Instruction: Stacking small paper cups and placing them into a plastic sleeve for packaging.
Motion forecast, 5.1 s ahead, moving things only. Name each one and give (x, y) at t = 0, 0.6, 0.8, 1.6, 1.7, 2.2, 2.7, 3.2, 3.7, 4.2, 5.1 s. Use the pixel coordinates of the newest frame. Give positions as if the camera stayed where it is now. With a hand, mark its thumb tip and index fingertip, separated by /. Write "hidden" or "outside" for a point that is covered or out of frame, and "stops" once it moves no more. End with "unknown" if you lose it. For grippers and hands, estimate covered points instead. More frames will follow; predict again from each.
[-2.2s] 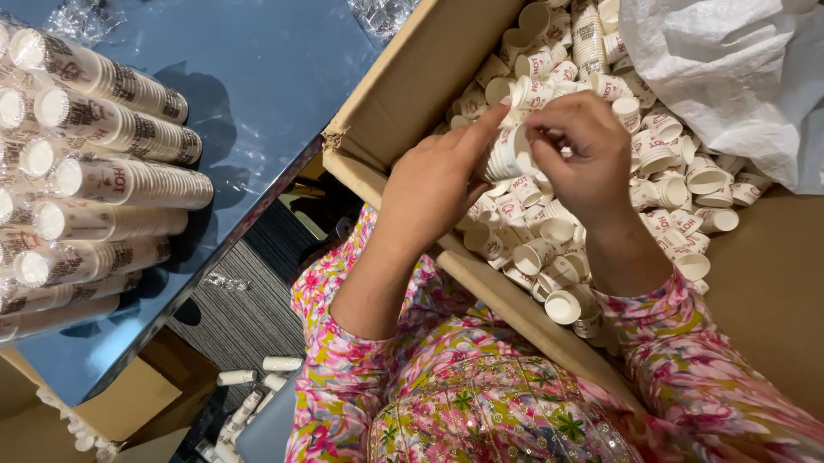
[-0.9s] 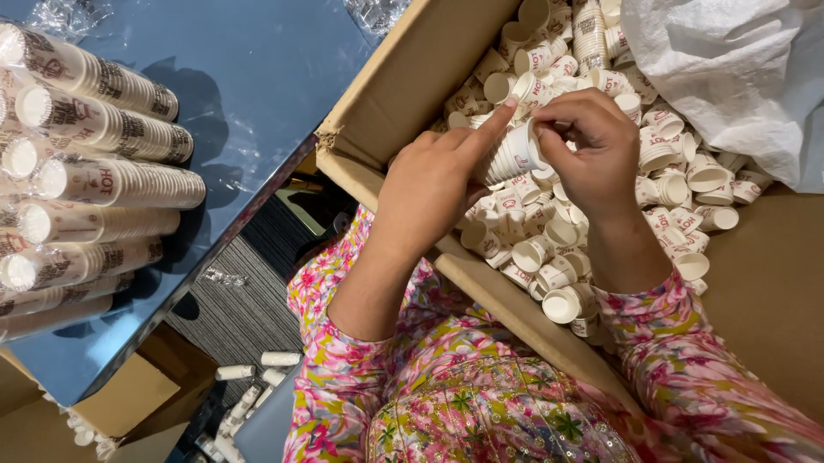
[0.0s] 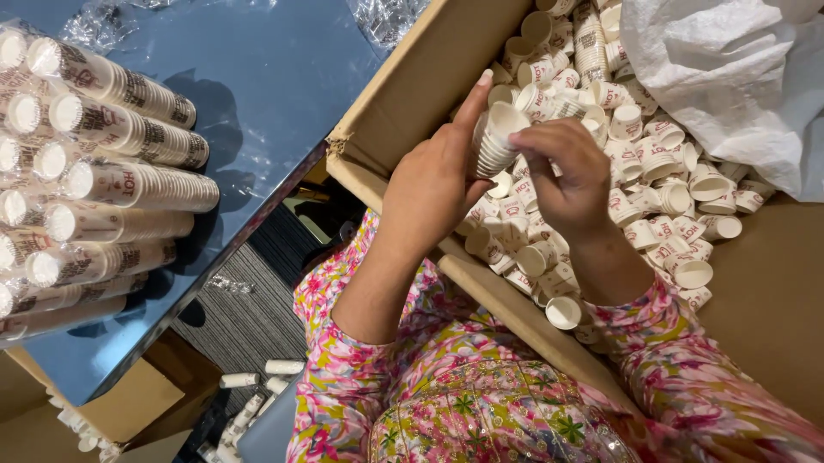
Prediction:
stack of nested paper cups: (494, 141) (497, 140) (493, 138) (487, 136) (479, 127) (489, 131) (480, 119) (485, 122) (494, 130) (486, 129) (480, 106)
small white paper cup: hidden (530, 86) (568, 81) hidden hidden hidden hidden hidden hidden hidden hidden
left hand: (490, 188)/(477, 83) (489, 184)/(494, 99) (483, 181)/(475, 86) (482, 178)/(485, 92) (472, 174)/(469, 81) (480, 180)/(469, 90) (469, 165)/(457, 97) (466, 168)/(467, 99) (473, 178)/(474, 116) (476, 179)/(462, 116) (461, 153)/(453, 90)
right hand: (530, 139)/(528, 131) (538, 111)/(536, 102) (580, 103)/(583, 95) (524, 137)/(514, 119) (512, 140)/(508, 140) (587, 115)/(618, 87) (506, 138)/(502, 130) (590, 109)/(646, 76) (526, 126)/(518, 102) (583, 115)/(598, 107) (491, 101)/(493, 88)

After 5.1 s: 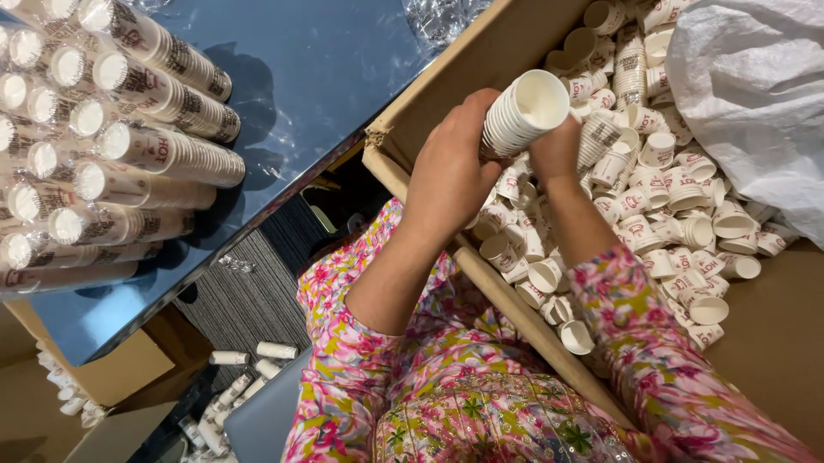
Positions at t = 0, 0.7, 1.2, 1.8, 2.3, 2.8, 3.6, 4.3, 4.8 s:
stack of nested paper cups: (521, 116) (513, 112) (515, 109) (517, 119) (515, 113) (529, 138) (558, 126) (549, 143) (535, 115)
left hand: (496, 160)/(497, 97) (487, 158)/(486, 95) (488, 159)/(488, 92) (493, 151)/(495, 94) (498, 159)/(490, 96) (487, 168)/(494, 134) (522, 175)/(511, 114) (513, 185)/(528, 114) (516, 168)/(512, 93)
right hand: (522, 113)/(526, 100) (485, 141)/(484, 118) (583, 106)/(582, 98) (600, 86)/(598, 60) (502, 148)/(504, 125) (594, 146)/(632, 100) (571, 147)/(627, 67) (629, 141)/(614, 50) (512, 193)/(517, 169)

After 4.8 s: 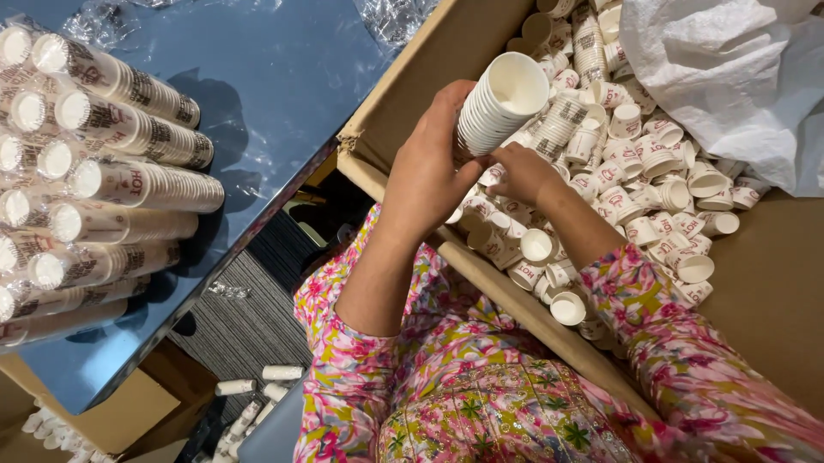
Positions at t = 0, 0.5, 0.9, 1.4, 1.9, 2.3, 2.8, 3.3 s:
stack of nested paper cups: (498, 105) (508, 121) (517, 144) (510, 96) (563, 90) (554, 108) (442, 180) (255, 301)
clear plastic sleeve: hidden hidden hidden hidden hidden hidden (184, 140) (240, 380)
left hand: (486, 160)/(472, 86) (480, 171)/(484, 100) (483, 176)/(493, 117) (496, 155)/(480, 92) (313, 11)/outside outside (184, 192)/(157, 175) (251, 391)/(221, 377)
right hand: (492, 185)/(494, 161) (630, 69)/(624, 56) (562, 121)/(533, 92) (488, 177)/(593, 49) (530, 142)/(643, 48) (539, 150)/(628, 63) unknown

